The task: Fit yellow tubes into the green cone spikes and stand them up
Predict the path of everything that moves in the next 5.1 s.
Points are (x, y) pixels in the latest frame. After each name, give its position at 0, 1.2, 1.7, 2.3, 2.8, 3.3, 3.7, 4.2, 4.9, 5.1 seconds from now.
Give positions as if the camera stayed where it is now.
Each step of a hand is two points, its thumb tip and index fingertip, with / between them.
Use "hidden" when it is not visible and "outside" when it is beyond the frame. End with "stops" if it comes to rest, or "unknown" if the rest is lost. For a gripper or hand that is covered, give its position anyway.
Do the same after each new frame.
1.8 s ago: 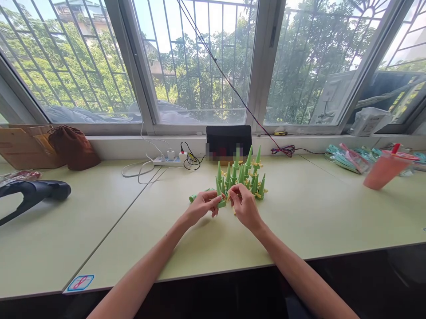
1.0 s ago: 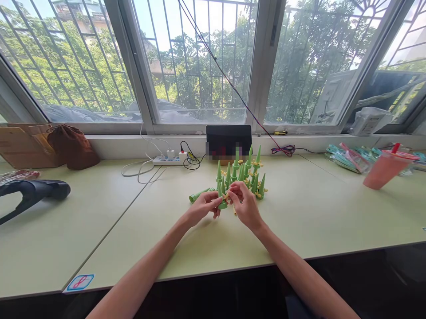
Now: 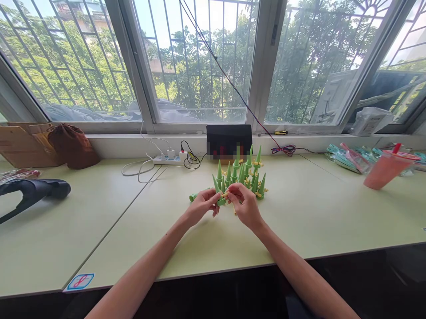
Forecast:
right hand: (229, 193)/(228, 192) (229, 194)/(228, 202) (223, 199)/(222, 198) (224, 199)/(225, 204) (226, 197)/(231, 208) (226, 199)/(224, 201) (225, 201)/(227, 206) (225, 200)/(228, 207) (226, 197)/(229, 207) (224, 199)/(223, 198)

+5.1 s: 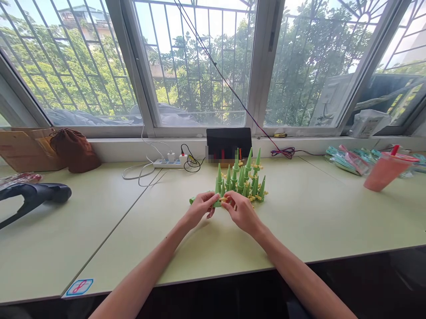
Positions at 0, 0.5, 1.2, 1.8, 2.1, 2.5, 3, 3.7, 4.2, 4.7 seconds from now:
left hand: (220, 195)/(218, 205) (219, 195)/(218, 205) (223, 200)/(219, 208) (226, 205)/(218, 211) (222, 197)/(219, 207) (221, 197)/(217, 208) (224, 200)/(220, 209) (223, 200)/(225, 206) stops
right hand: (224, 202)/(223, 201) (226, 203)/(223, 203) (226, 201)/(230, 210) (228, 201)/(233, 211) (225, 201)/(225, 203) (226, 203)/(225, 208) (226, 205)/(227, 213) (227, 200)/(229, 212) (226, 201)/(225, 206) (227, 201)/(229, 208)

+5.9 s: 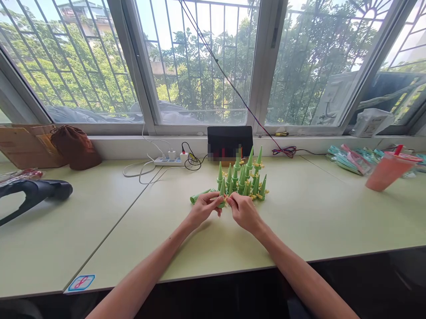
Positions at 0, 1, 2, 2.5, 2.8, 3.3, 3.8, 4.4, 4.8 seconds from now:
green cone spike: (222, 200) (221, 200) (222, 202) (221, 201) (220, 200) (212, 206) (213, 214) stops
small yellow tube: (226, 201) (225, 201) (225, 203) (225, 202) (224, 201) (218, 206) (218, 215) stops
left hand: (224, 199)/(229, 200) (225, 197)/(226, 205) (225, 199)/(225, 207) (226, 199)/(226, 206) (224, 198)/(223, 203) (215, 202)/(213, 198) (214, 206)/(215, 204) (216, 194)/(212, 202) (217, 197)/(213, 206)
right hand: (228, 198)/(233, 208) (227, 200)/(233, 210) (228, 202)/(232, 212) (227, 201)/(231, 212) (225, 201)/(229, 210) (226, 196)/(232, 203) (222, 200)/(224, 206) (225, 203)/(228, 209) (224, 199)/(225, 202)

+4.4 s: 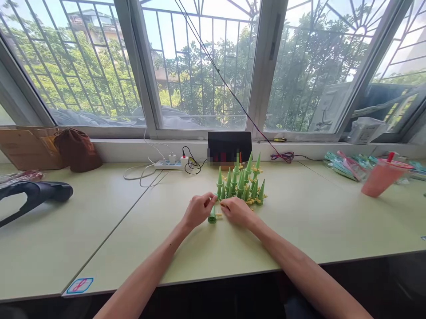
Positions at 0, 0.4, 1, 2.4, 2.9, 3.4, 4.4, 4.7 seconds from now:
green cone spike: (212, 215) (212, 215) (212, 215) (214, 215) (214, 207) (210, 198) stops
small yellow tube: (219, 216) (219, 216) (219, 216) (220, 216) (219, 205) (215, 197) (217, 200) (217, 200)
small yellow tube: (220, 204) (220, 200) (219, 200) (222, 194) (222, 194) (222, 195) (218, 198) (218, 198)
left hand: (215, 198)/(212, 206) (217, 201)/(213, 209) (222, 207)/(220, 210) (221, 210)/(218, 215) (217, 203)/(217, 206) (212, 196)/(214, 197) (214, 198)/(217, 198) (214, 198)/(218, 198)
right hand: (224, 207)/(227, 213) (224, 203)/(224, 206) (220, 199)/(224, 204) (224, 195)/(223, 198) (223, 196)/(223, 199) (223, 196)/(223, 199) (219, 201)/(219, 201) (220, 200)/(219, 202)

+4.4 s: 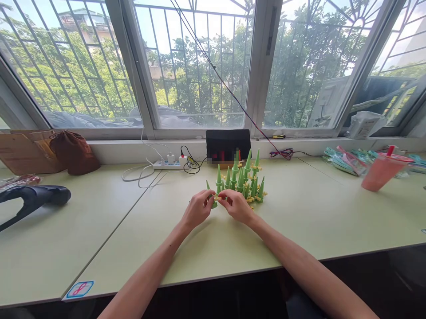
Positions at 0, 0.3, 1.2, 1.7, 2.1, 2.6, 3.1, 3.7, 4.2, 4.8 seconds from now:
right hand: (219, 200)/(218, 200) (219, 199)/(219, 201) (217, 202)/(219, 203) (218, 202)/(219, 201) (218, 200)/(222, 207) (219, 201)/(224, 208) (219, 202)/(225, 208) (219, 203)/(224, 206) (219, 201)/(226, 210) (220, 203)/(226, 209)

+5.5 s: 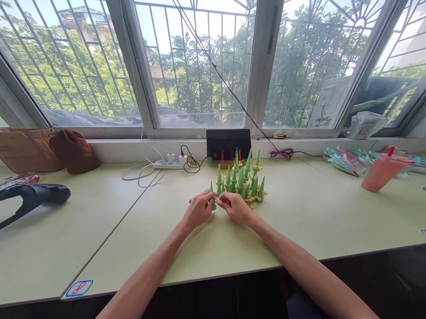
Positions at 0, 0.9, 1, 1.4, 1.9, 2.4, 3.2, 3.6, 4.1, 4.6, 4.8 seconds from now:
green cone spike: (213, 200) (214, 200) (215, 200) (215, 201) (215, 200) (214, 196) (209, 190) (225, 167) (221, 170) stops
small yellow tube: hidden hidden hidden hidden hidden (218, 200) (215, 193) (230, 171) hidden hidden hidden
small yellow tube: (218, 199) (219, 199) (219, 199) (219, 199) (220, 198) (219, 197) (212, 191) (228, 169) hidden hidden hidden
left hand: (214, 199)/(219, 199) (216, 199)/(220, 200) (216, 199)/(220, 200) (216, 199)/(220, 200) (216, 199)/(221, 199) (216, 197)/(215, 183) (213, 189)/(210, 191) (230, 169)/(226, 170) (236, 176)/(233, 178) (235, 182)/(232, 185) (235, 183)/(232, 185)
right hand: (219, 203)/(222, 206) (221, 200)/(226, 209) (221, 200)/(226, 209) (221, 199)/(228, 209) (220, 197)/(229, 208) (220, 195)/(227, 208) (212, 219)/(216, 224) stops

